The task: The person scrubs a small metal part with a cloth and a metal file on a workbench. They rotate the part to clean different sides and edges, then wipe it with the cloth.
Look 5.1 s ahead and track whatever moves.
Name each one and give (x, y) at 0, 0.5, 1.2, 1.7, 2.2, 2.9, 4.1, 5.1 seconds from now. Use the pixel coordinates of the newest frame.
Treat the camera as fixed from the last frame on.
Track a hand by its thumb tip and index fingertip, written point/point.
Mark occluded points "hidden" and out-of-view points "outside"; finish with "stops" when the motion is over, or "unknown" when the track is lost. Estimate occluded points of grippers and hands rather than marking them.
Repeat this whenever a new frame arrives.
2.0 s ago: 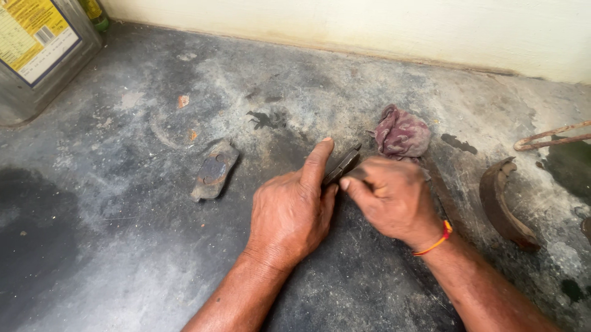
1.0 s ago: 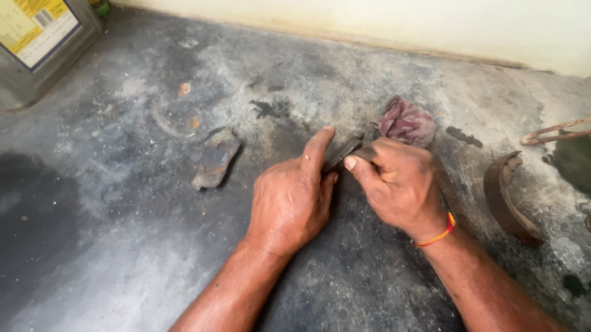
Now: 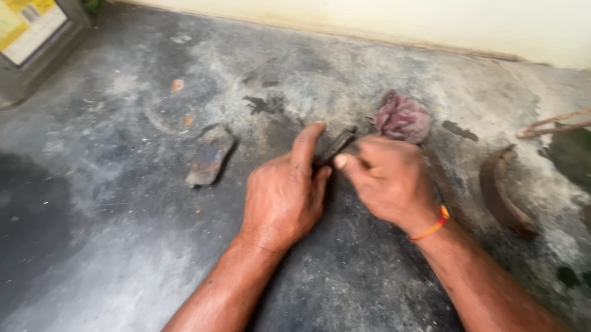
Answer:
grooved brake pad: (332, 149) (333, 149) (324, 150) (301, 143) (299, 143) (300, 149) (300, 149) (316, 167)
small silver metal blade: (353, 149) (356, 148) (371, 139) (386, 126) (385, 127) (390, 123) (394, 156) hidden
left hand: (327, 171)/(317, 122) (326, 173)/(316, 123) (313, 166)/(294, 124) (285, 145)/(281, 137) (286, 150)/(277, 135) (445, 240)/(438, 214) (375, 199)/(359, 163) (314, 197)/(302, 152)
right hand: (342, 158)/(363, 172) (342, 157)/(358, 165) (359, 145)/(360, 150) (373, 129)/(371, 137) (373, 130)/(372, 138) (376, 127)/(372, 133) (372, 165)/(372, 172) (388, 141)/(397, 129)

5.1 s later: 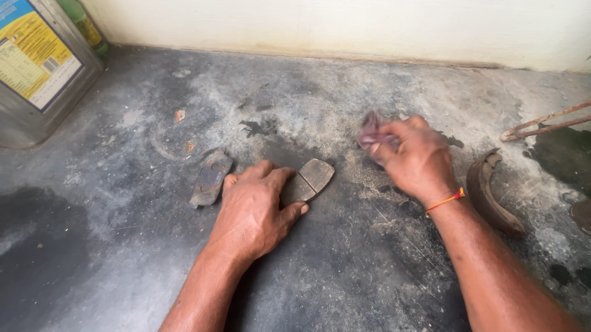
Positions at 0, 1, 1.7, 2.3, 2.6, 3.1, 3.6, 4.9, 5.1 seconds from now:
grooved brake pad: (307, 183) (291, 163) (310, 174) (306, 186) (300, 176) (296, 152) (326, 183) (305, 198) (302, 197)
dirty maroon cloth: (379, 135) (395, 145) (426, 147) (331, 186) (349, 163) (341, 149) stops
long flat metal file: (430, 183) (430, 183) (430, 183) (430, 183) (430, 183) (430, 183) (440, 196) (345, 222) (341, 224)
left hand: (306, 211)/(293, 169) (296, 182)/(268, 164) (311, 190)/(288, 180) (313, 197)/(285, 190) (303, 196)/(278, 188) (286, 166)/(276, 167) (326, 206)/(301, 175) (309, 223)/(283, 199) (304, 225)/(280, 197)
right hand: (377, 154)/(385, 142) (402, 128)/(404, 123) (465, 111)/(447, 119) (321, 197)/(320, 182) (357, 160)/(357, 153) (342, 163)/(341, 129) (406, 159)/(428, 159) (328, 208)/(324, 193) (324, 211)/(320, 195)

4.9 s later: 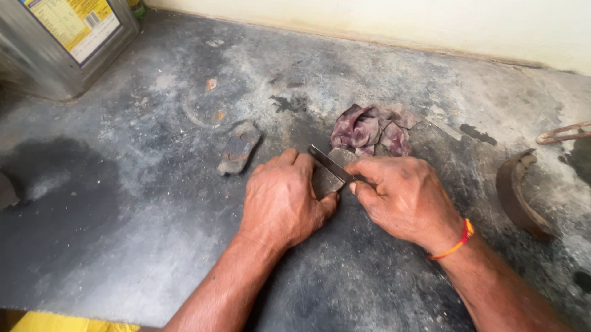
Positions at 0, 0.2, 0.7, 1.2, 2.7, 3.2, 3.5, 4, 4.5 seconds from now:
grooved brake pad: (330, 172) (326, 172) (320, 169) (314, 166) (323, 168) (328, 165) (323, 173) (323, 173) (327, 171)
long flat metal file: (374, 197) (369, 200) (360, 220) (350, 217) (367, 225) (371, 224) (332, 190) (331, 187) (339, 181)
left hand: (332, 198)/(308, 171) (326, 200)/(304, 170) (321, 197)/(299, 162) (315, 192)/(300, 159) (323, 193)/(307, 160) (328, 191)/(310, 167) (328, 194)/(315, 159) (330, 192)/(315, 157) (335, 190)/(318, 160)
right hand: (354, 185)/(350, 169) (348, 187)/(345, 171) (365, 222)/(350, 191) (352, 209)/(336, 183) (360, 220)/(346, 184) (365, 225)/(350, 188) (340, 185)/(324, 153) (342, 183)/(325, 152) (347, 181)/(333, 151)

